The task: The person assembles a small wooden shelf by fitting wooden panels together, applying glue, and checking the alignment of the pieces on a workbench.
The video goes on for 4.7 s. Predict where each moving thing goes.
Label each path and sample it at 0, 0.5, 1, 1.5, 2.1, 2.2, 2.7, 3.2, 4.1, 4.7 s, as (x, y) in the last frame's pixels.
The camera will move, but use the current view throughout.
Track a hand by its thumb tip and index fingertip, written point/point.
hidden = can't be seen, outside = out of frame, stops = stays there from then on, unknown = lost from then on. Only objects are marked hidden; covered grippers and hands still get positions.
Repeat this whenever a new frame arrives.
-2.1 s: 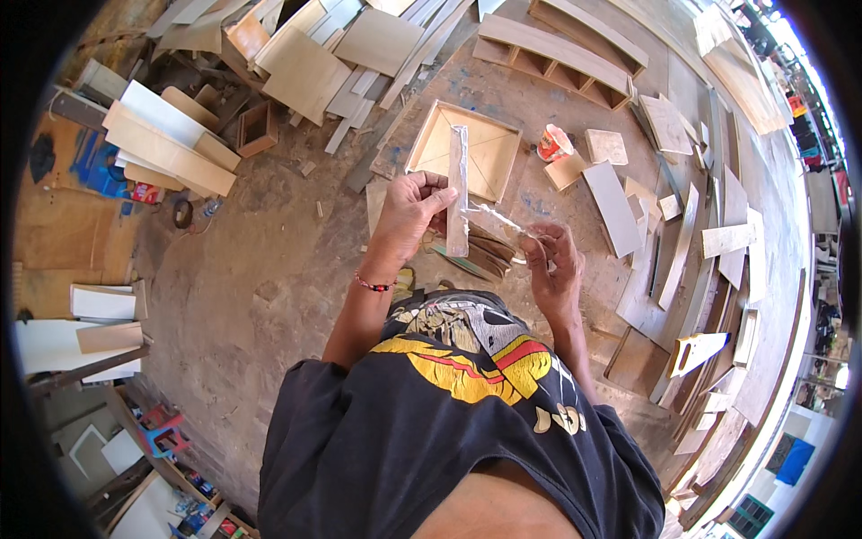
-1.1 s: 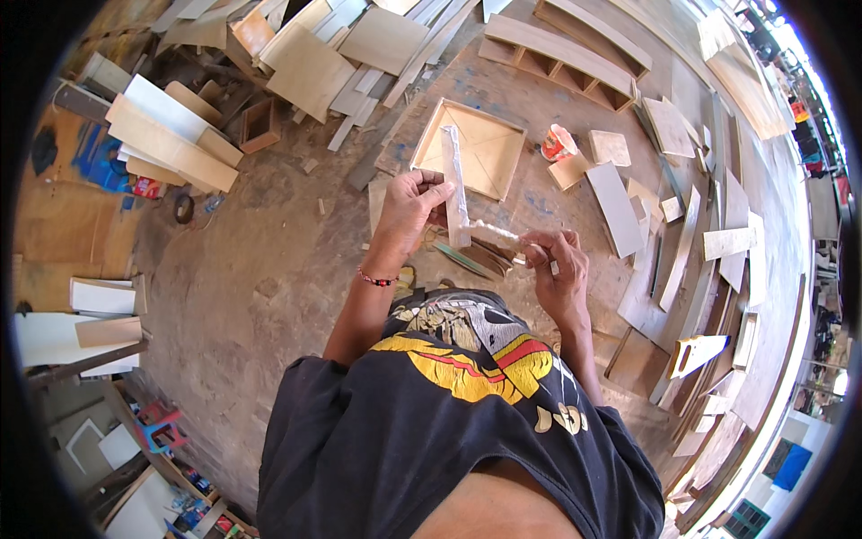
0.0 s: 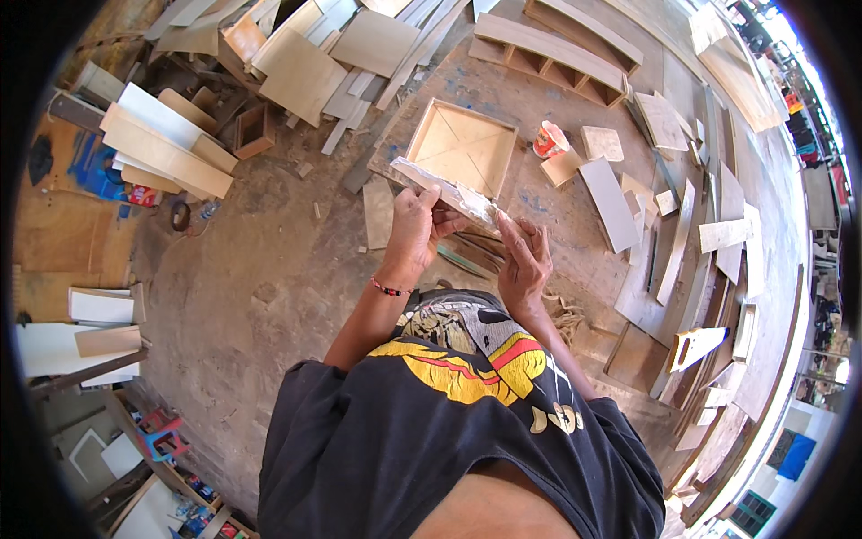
narrow wooden strip: (442, 189) (417, 172) (412, 172) (412, 171) (400, 168) (396, 168) (398, 169) (406, 169) (475, 213) (499, 203)
glue spreader stick: (486, 212) (510, 210) (486, 208) (498, 208) (480, 224) (475, 231) (477, 225) (485, 220) (527, 157) (577, 137)
left hand: (432, 185)/(447, 185) (415, 169)/(427, 171) (420, 172)/(416, 173) (414, 169)/(414, 173) (408, 169)/(400, 173) (404, 168)/(395, 172) (406, 172)/(398, 174) (412, 172)/(404, 174) (472, 223)/(478, 195) (497, 207)/(498, 194)
right hand: (513, 240)/(502, 216) (530, 242)/(529, 222) (512, 240)/(513, 217) (523, 243)/(524, 222) (510, 251)/(506, 226) (509, 254)/(505, 230) (508, 251)/(505, 227) (516, 248)/(510, 225) (552, 178)/(546, 153) (586, 160)/(588, 158)

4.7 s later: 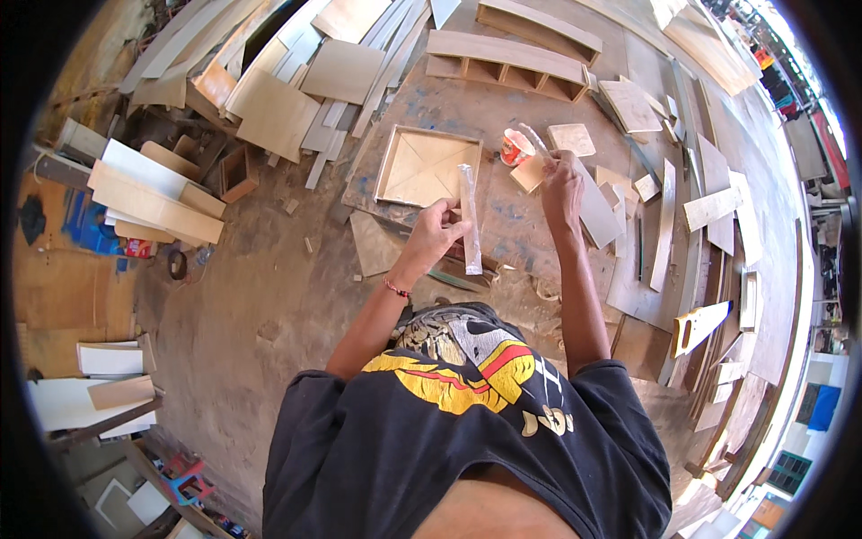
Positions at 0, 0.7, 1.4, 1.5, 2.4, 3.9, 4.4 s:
narrow wooden strip: (470, 220) (416, 230) (415, 237) (421, 237) (437, 216) (452, 216) (456, 218)
glue spreader stick: (536, 141) (523, 144) (564, 164) stops
square wooden tray: (428, 170) (428, 170) (428, 170) (428, 170) (428, 170) (458, 172) (462, 173)
left hand: (468, 225)/(468, 211) (418, 231)/(413, 228) (418, 240)/(421, 239) (424, 238)/(427, 239) (386, 223)/(382, 211) (411, 211)/(404, 204) (417, 214)/(409, 203)
right hand: (552, 161)/(554, 158) (531, 138)/(535, 117) (456, 264)/(460, 256) (461, 261)/(464, 254) (485, 233)/(485, 226) (494, 230)/(504, 223) (495, 232)/(507, 221)

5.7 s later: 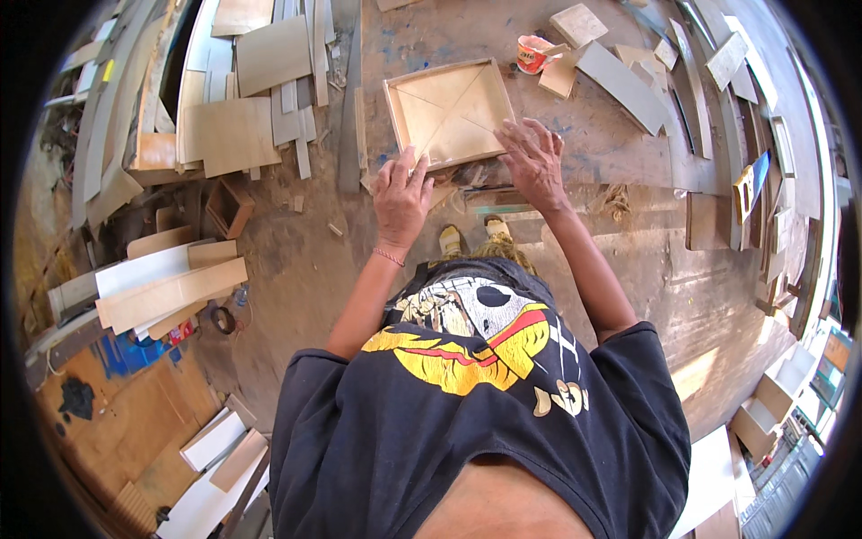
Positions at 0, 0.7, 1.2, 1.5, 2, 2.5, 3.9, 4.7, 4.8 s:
left hand: (427, 181)/(424, 159) (431, 178)/(433, 161) (432, 164)/(427, 145) (429, 153)/(434, 136) (413, 129)/(423, 115) (431, 185)/(416, 147) (411, 189)/(399, 160) (395, 138)/(386, 131) (399, 136)/(390, 130)
right hand: (506, 159)/(500, 134) (507, 161)/(500, 147) (496, 161)/(495, 127) (478, 152)/(483, 127) (486, 130)/(485, 107) (493, 169)/(497, 126) (434, 140)/(433, 133) (536, 152)/(546, 146) (530, 136)/(539, 129)

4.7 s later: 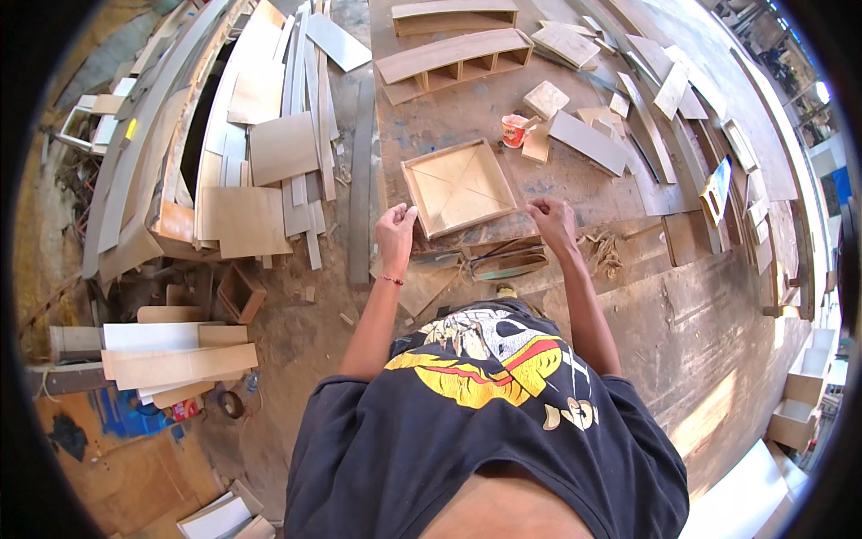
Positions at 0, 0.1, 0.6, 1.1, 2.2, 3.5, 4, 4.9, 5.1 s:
white laminated panel: (589, 143) (589, 143) (589, 143) (589, 143) (589, 143) (579, 142) (598, 126) (626, 124) (626, 124)
left hand: (413, 210)/(404, 206) (416, 208)/(407, 204) (415, 210)/(406, 205) (414, 211)/(407, 205) (453, 227)/(456, 204) (546, 178)/(540, 190) (544, 169)/(535, 187) (559, 151)/(569, 155) (565, 151)/(574, 155)
right hand: (527, 208)/(534, 203) (521, 197)/(527, 191) (503, 187)/(506, 178) (501, 188)/(504, 180) (483, 224)/(479, 210) (571, 162)/(581, 131) (587, 145)/(599, 113) (577, 151)/(575, 143) (581, 147)/(582, 143)

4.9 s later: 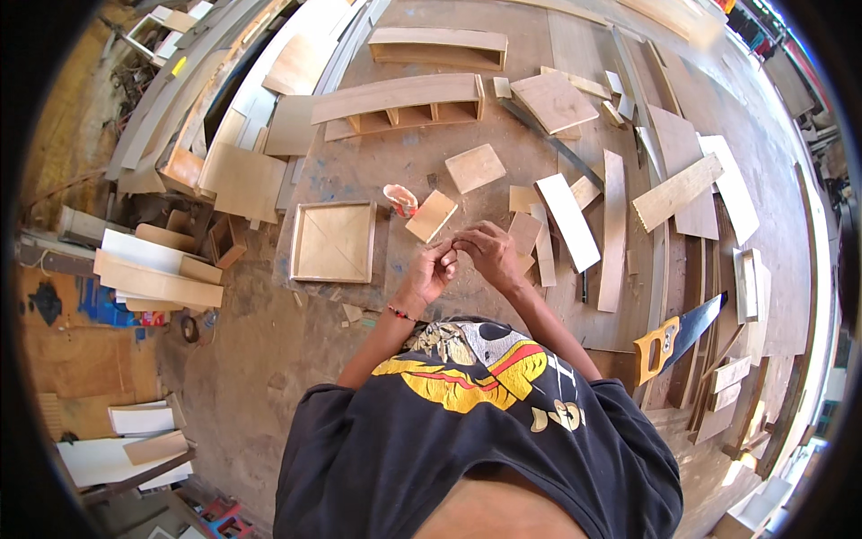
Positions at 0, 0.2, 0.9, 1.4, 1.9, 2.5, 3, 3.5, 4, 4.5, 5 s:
left hand: (445, 237)/(454, 244) (446, 240)/(451, 248) (458, 215)/(451, 231) (456, 212)/(450, 229) (468, 222)/(480, 218) (461, 219)/(459, 235) (456, 215)/(482, 205) (444, 212)/(468, 199) (447, 219)/(469, 210) (466, 225)/(479, 210) (408, 179)/(418, 172)
right hand: (462, 243)/(461, 234) (465, 242)/(466, 238) (474, 214)/(484, 219) (477, 203)/(483, 213) (484, 204)/(485, 216) (478, 195)/(487, 207) (495, 174)/(500, 193) (482, 190)/(480, 191) (474, 204)/(476, 201) (480, 197)/(480, 205) (487, 181)/(504, 206)

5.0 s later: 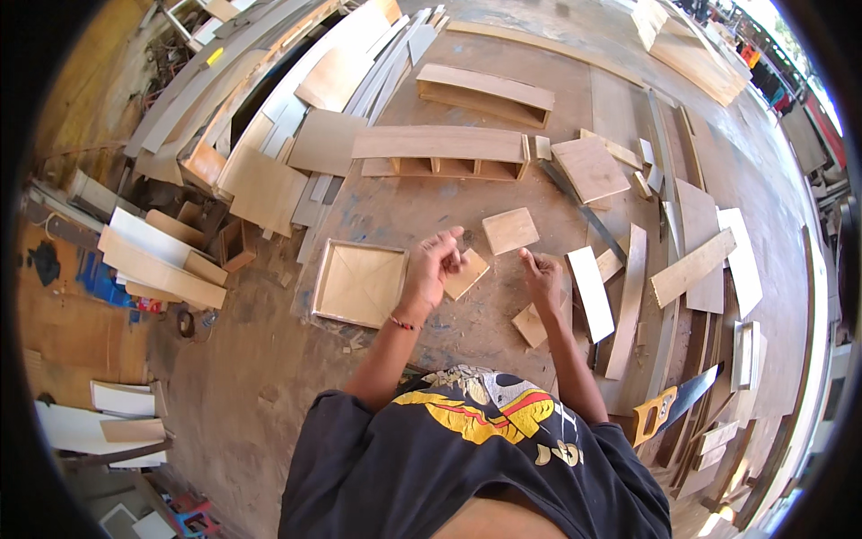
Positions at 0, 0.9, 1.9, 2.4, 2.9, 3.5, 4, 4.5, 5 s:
wooden shelf unit with dividers: (440, 151) (429, 143) (444, 78) (500, 90) (499, 94) (495, 103) (488, 99) stops
left hand: (450, 240)/(460, 233) (398, 169)/(391, 169) (416, 75)/(417, 62) (472, 106)/(471, 78) (463, 182)/(452, 138) (464, 192)/(463, 150) (460, 185)/(452, 145) (483, 225)/(479, 213) (491, 287)/(501, 273)
right hand: (523, 249)/(534, 274) (461, 176)/(451, 125) (461, 129)/(494, 73) (491, 149)/(528, 97) (499, 174)/(531, 117) (496, 193)/(506, 145) (499, 187)/(517, 147) (508, 219)/(501, 230) (502, 275)/(493, 272)

